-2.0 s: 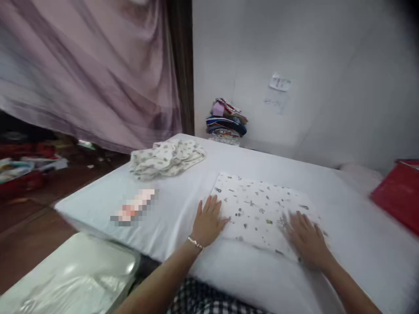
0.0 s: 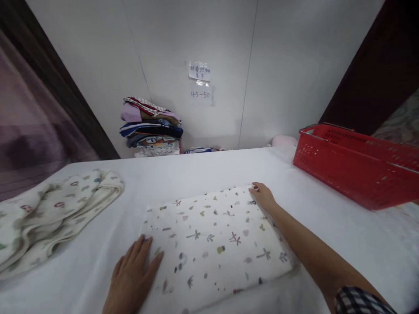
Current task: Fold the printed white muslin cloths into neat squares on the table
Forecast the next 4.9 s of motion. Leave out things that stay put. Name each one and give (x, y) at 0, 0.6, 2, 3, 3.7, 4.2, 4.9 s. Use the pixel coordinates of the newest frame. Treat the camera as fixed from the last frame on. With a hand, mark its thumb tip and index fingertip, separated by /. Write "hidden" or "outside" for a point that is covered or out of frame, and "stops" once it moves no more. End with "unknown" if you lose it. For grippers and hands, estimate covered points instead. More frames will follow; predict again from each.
left hand: (157, 257)/(149, 240) (158, 257)/(149, 241) (178, 221)/(171, 208) unknown
right hand: (251, 189)/(251, 184) (247, 189)/(244, 188) (219, 207)/(216, 195) (301, 268)/(295, 259) (297, 265)/(292, 254) (302, 264)/(296, 261) (295, 256)/(294, 247)

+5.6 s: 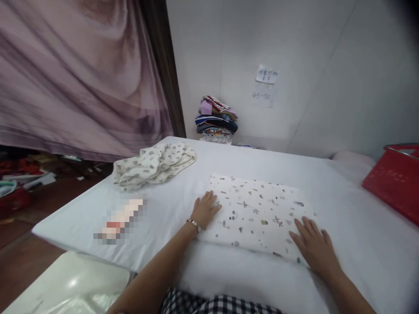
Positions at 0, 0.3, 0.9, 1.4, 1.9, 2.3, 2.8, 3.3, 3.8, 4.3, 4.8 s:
white muslin cloth with small plant print: (256, 214) (256, 214) (252, 214) stops
left hand: (218, 206)/(215, 196) (209, 191)/(205, 186) (210, 195)/(213, 193) (211, 189)/(213, 193) (212, 190)/(212, 187) (209, 191)/(210, 186) (210, 191)/(210, 184) (209, 191)/(210, 185) (212, 190)/(209, 182) (212, 189)/(210, 187) (209, 191)/(209, 192)
right hand: (294, 236)/(296, 221) (297, 238)/(296, 224) (223, 180)/(221, 174) (219, 180)/(216, 180) (219, 179)/(217, 179) (219, 178)/(215, 176) (218, 179)/(215, 179) (216, 179)/(211, 177) (217, 178)/(210, 175) stops

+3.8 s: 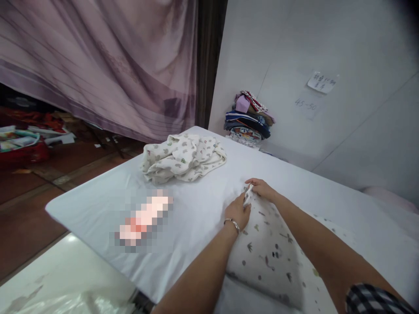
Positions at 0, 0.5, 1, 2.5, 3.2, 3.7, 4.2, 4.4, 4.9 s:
left hand: (248, 206)/(245, 193) (250, 204)/(244, 200) (245, 206)/(242, 205) stops
right hand: (254, 192)/(245, 184) (253, 191)/(245, 184) (251, 191)/(244, 182) (249, 191)/(246, 191) (252, 193)/(247, 193) (248, 195)/(246, 190) (242, 189)/(241, 185) (249, 177)/(245, 177) (245, 189)/(245, 189)

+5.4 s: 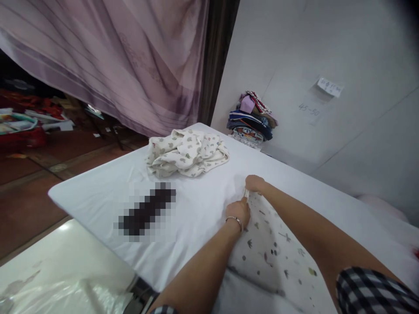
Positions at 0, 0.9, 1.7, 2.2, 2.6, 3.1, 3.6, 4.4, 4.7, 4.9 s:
left hand: (246, 205)/(245, 203) (247, 205)/(245, 204) (246, 204)/(244, 203) (246, 204)/(243, 201) (244, 205)/(242, 200) (246, 200)/(242, 197) (237, 230)/(233, 223) (235, 254)/(230, 248) (230, 253)/(228, 245) (233, 247)/(231, 236)

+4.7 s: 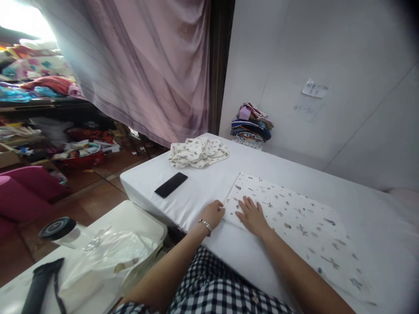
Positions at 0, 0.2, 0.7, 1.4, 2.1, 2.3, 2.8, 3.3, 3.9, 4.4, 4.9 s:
left hand: (222, 210)/(222, 207) (224, 205)/(224, 200) (245, 206)/(242, 195) (266, 187)/(259, 178) (259, 183)/(251, 174) (259, 181)/(250, 173) (252, 177)/(245, 171) (249, 201)/(245, 190) (268, 241)/(267, 217) (247, 234)/(248, 215) (231, 218)/(231, 207)
right hand: (237, 211)/(240, 201) (236, 213)/(238, 202) (285, 220)/(288, 212) (293, 198)/(296, 192) (308, 203)/(315, 199) (315, 199)/(319, 197) (327, 203)/(329, 202) (323, 240)/(326, 229) (287, 248)/(289, 227) (313, 264)/(316, 246) (372, 280)/(367, 268)

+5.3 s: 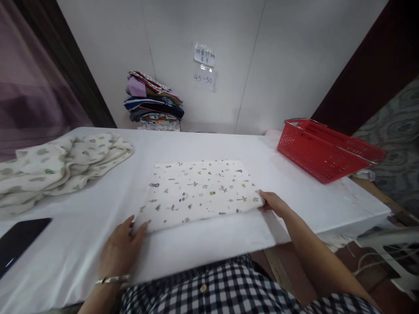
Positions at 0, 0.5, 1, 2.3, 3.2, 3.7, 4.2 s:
left hand: (145, 222)/(134, 217) (147, 219)/(136, 222) (144, 216)/(135, 219) (143, 211)/(135, 207) (145, 202)/(137, 199) (145, 206)/(139, 203) (146, 207)/(140, 201)
right hand: (259, 191)/(258, 198) (262, 186)/(257, 193) (257, 193)/(257, 191) (253, 190)/(256, 183) (226, 175)/(227, 167) (245, 176)/(252, 175) (245, 177)/(241, 182)

